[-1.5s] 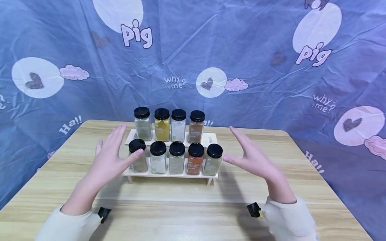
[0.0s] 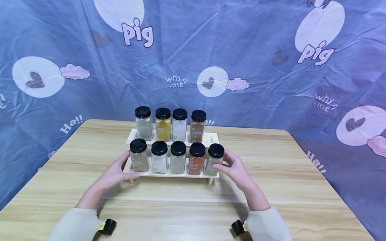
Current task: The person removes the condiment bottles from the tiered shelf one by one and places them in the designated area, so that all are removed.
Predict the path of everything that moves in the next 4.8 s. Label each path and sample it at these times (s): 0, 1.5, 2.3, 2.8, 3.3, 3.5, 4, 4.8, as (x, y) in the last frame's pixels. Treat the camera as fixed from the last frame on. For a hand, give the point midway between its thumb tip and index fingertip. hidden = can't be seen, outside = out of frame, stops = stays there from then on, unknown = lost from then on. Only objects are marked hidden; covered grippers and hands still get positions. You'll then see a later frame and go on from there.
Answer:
small jar of gray-green spice: (214, 160) (234, 145) (228, 136) (225, 137) stops
right hand: (218, 159) (241, 146) (234, 135) (232, 136) (232, 137) (231, 137) (231, 136) (238, 132)

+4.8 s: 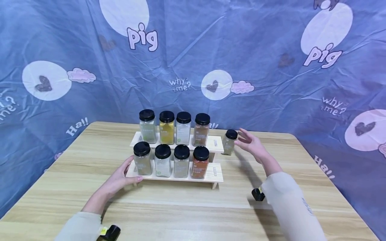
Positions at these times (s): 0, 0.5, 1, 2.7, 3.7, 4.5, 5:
jar of red spice: (200, 163) (200, 163) (200, 163) (200, 162) (212, 166) (239, 165) (248, 160)
right hand: (242, 135) (249, 135) (247, 143) (205, 162) (218, 164) (246, 165) (255, 159)

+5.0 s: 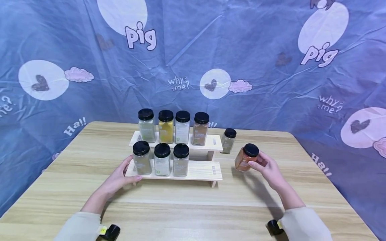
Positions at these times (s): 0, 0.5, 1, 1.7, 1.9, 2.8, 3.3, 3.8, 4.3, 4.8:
jar of red spice: (247, 158) (248, 150) (248, 145) stops
right hand: (253, 157) (257, 149) (258, 143) (255, 142) (255, 143) (257, 142) (261, 142) (265, 145) (259, 149) (237, 154)

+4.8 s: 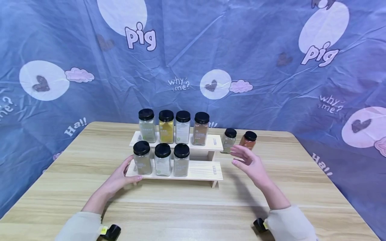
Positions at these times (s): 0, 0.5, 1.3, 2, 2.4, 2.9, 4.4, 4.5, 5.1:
jar of pale gray seasoning: (181, 160) (181, 160) (181, 160) (181, 160) (181, 160) (181, 159) (205, 161) (209, 161) (243, 158)
right hand: (237, 154) (227, 156) (203, 162) (187, 160) (184, 160) (183, 159) (207, 161) (212, 161) (248, 158)

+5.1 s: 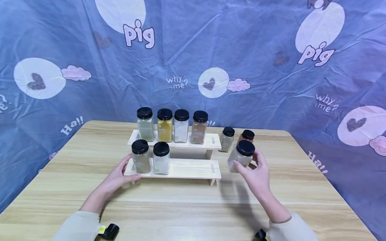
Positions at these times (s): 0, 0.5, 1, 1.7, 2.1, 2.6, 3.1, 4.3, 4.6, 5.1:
jar of pale gray seasoning: (241, 157) (256, 155) (261, 152) (265, 149) (266, 148) stops
right hand: (246, 157) (262, 154) (267, 152) (272, 148) (274, 146) (272, 144) (272, 144) (277, 138) stops

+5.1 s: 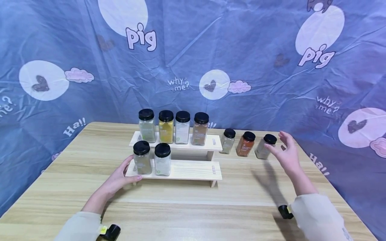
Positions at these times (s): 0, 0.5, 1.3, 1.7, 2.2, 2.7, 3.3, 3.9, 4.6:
right hand: (280, 138) (262, 146) (226, 157) (207, 159) (185, 164) (169, 163) (163, 162) (162, 161) (168, 162)

